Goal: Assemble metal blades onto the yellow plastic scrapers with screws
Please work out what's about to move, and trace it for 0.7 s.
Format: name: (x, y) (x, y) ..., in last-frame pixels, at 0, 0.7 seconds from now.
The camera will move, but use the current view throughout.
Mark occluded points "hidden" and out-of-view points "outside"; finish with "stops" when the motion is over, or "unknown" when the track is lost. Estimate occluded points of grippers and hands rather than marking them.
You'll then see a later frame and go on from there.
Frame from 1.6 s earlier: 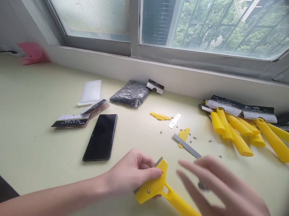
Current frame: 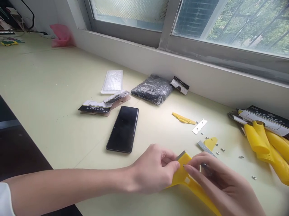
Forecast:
small dark-handled screwdriver: (209, 172) (206, 177)

